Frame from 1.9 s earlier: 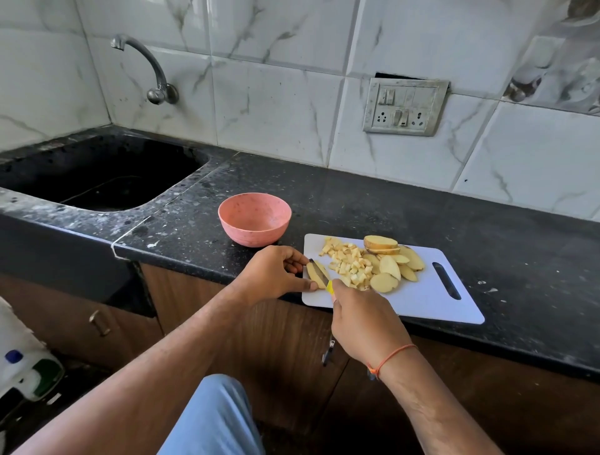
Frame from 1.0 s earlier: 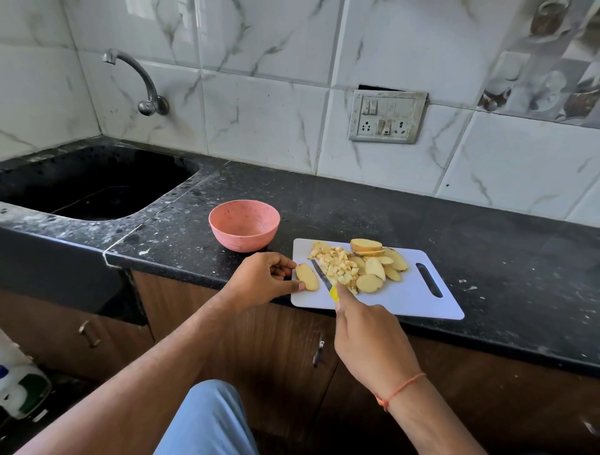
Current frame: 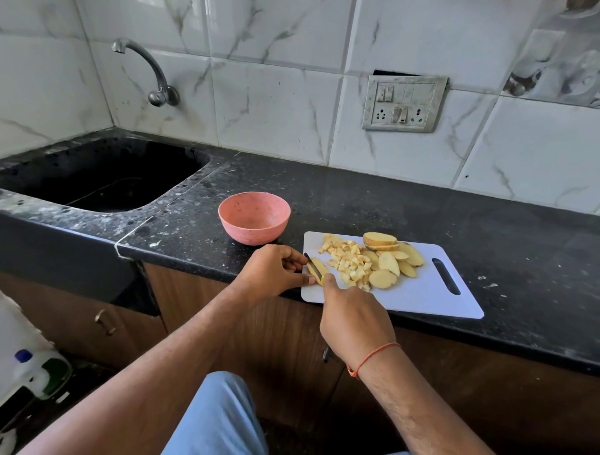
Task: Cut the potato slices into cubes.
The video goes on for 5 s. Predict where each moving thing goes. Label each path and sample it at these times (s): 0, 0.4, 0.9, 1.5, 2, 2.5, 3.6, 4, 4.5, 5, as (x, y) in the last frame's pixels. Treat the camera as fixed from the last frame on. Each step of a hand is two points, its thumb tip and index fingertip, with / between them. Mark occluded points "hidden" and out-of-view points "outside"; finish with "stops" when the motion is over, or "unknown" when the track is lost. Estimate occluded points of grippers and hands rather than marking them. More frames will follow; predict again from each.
yellow-handled knife: (318, 275) (321, 275) (325, 280) (351, 311) (374, 309) (366, 301) (340, 293) (337, 292) (358, 312) (351, 298)
left hand: (315, 281)/(307, 264) (317, 279)/(305, 265) (317, 282)/(300, 267) (320, 283)/(302, 267) (318, 288)/(330, 255) (330, 290)/(321, 268) (322, 285)/(315, 266) (323, 284)/(315, 267) (323, 285)/(314, 268) (318, 286)/(311, 268)
right hand: (332, 297)/(328, 264) (339, 297)/(331, 259) (345, 299)/(333, 267) (372, 331)/(359, 303) (386, 320)/(386, 322) (376, 310)/(380, 320) (346, 304)/(346, 271) (347, 316)/(345, 274) (376, 334)/(371, 288) (358, 310)/(359, 275)

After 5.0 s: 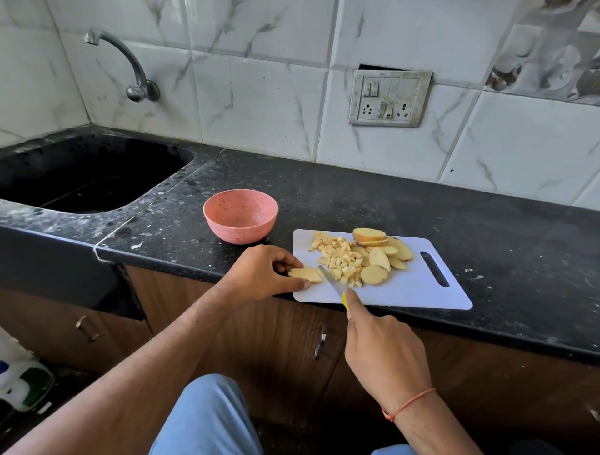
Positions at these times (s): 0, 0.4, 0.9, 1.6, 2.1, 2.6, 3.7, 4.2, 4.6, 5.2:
yellow-handled knife: (341, 296) (326, 289) (325, 292) (337, 294) (312, 276) (331, 308) (314, 283) (317, 290) (325, 302) (334, 293)
right hand: (349, 307)/(349, 272) (332, 302)/(332, 269) (336, 308)/(332, 273) (344, 307)/(345, 270) (319, 297)/(319, 263) (344, 325)/(339, 283) (326, 301)/(323, 263) (330, 314)/(325, 272) (344, 331)/(333, 285) (343, 308)/(342, 272)

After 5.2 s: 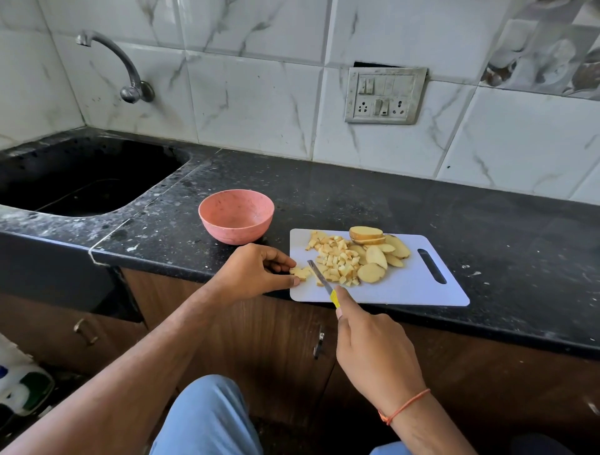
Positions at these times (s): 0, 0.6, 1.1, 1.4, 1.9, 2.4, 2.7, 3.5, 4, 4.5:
yellow-handled knife: (331, 292) (323, 293) (318, 290) (317, 292) (312, 288) (312, 289) (329, 306) (406, 242) (426, 237) (431, 236)
left hand: (299, 282)/(294, 264) (298, 281)/(295, 266) (300, 281)/(296, 267) (299, 281)/(295, 268) (296, 280)/(297, 270) (299, 278)/(298, 271) (299, 276)/(299, 270) (302, 277)/(298, 262) (319, 257)/(315, 257) (324, 248)/(330, 236)
right hand: (339, 307)/(339, 271) (331, 308)/(332, 273) (323, 303)/(325, 269) (322, 305)/(322, 272) (321, 306)/(319, 271) (324, 306)/(318, 269) (346, 325)/(336, 283) (425, 255)/(415, 239) (442, 253)/(435, 238) (447, 252)/(440, 237)

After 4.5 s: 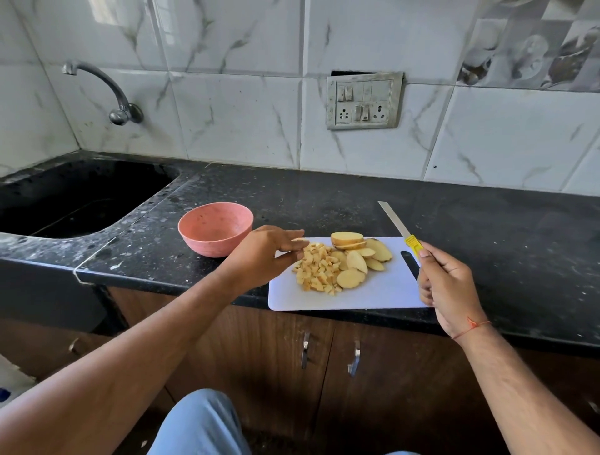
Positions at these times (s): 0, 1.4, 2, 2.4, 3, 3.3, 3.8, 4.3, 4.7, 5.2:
yellow-handled knife: (408, 237) (412, 236) (412, 236) (413, 236) (414, 235) (413, 235) (408, 237) (339, 270) (318, 291) (311, 291)
thick potato slice: (347, 238) (347, 238) (347, 238) (347, 238) (349, 238) (350, 213) (288, 251) (274, 269) (278, 270) (283, 282)
left hand: (301, 256)/(308, 244) (287, 279)/(282, 270) (315, 264)/(311, 260) (333, 225)/(334, 209) (347, 248)/(350, 231) (351, 224)/(351, 216) (287, 252)/(292, 232) (270, 269)/(276, 245) (269, 271)/(273, 247) (279, 299)/(280, 265)
right hand: (424, 253)/(417, 238) (427, 252)/(422, 239) (428, 252)/(422, 238) (428, 251)/(421, 237) (430, 251)/(420, 238) (429, 251)/(421, 238) (423, 251)/(410, 243) (349, 286)/(344, 267) (329, 304)/(324, 273) (320, 303)/(317, 281)

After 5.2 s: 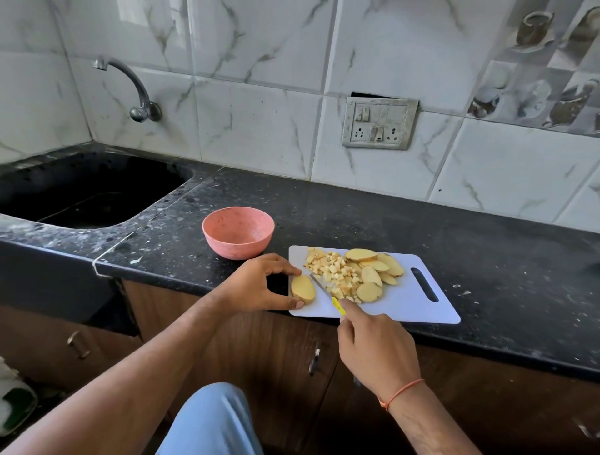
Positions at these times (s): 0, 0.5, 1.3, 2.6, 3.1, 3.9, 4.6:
yellow-handled knife: (334, 299) (344, 297) (335, 293) (325, 309) (343, 317) (313, 293) (327, 317)
left hand: (299, 305)/(299, 272) (302, 301)/(300, 260) (300, 312)/(298, 285) (304, 298)/(296, 295) stops
right hand: (343, 312)/(338, 290) (354, 304)/(356, 311) (340, 298)/(342, 300) (337, 333)/(335, 343) (350, 328)/(356, 352) (320, 309)/(323, 321) (336, 339)/(339, 353)

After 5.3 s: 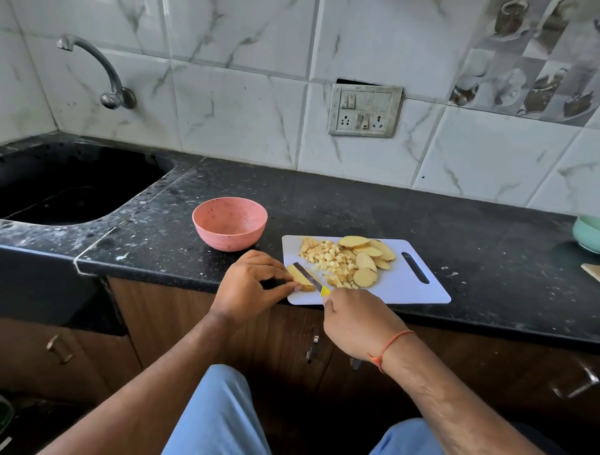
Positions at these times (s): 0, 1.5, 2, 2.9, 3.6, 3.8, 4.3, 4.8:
yellow-handled knife: (322, 289) (317, 286) (331, 296) (362, 299) (341, 283) (342, 287) (329, 285) (322, 283)
thick potato slice: (300, 278) (306, 279) (312, 280) (294, 279) stops
left hand: (297, 286)/(292, 278) (310, 294)/(323, 271) (315, 293)/(323, 279) (309, 293)/(296, 270) (303, 292)/(294, 271) stops
right hand: (330, 301)/(333, 316) (327, 307)/(326, 308) (350, 318)/(352, 330) (370, 309)/(377, 326) (349, 291)/(357, 310) (350, 292)/(358, 308) (336, 293)/(333, 280) (326, 292)/(326, 256)

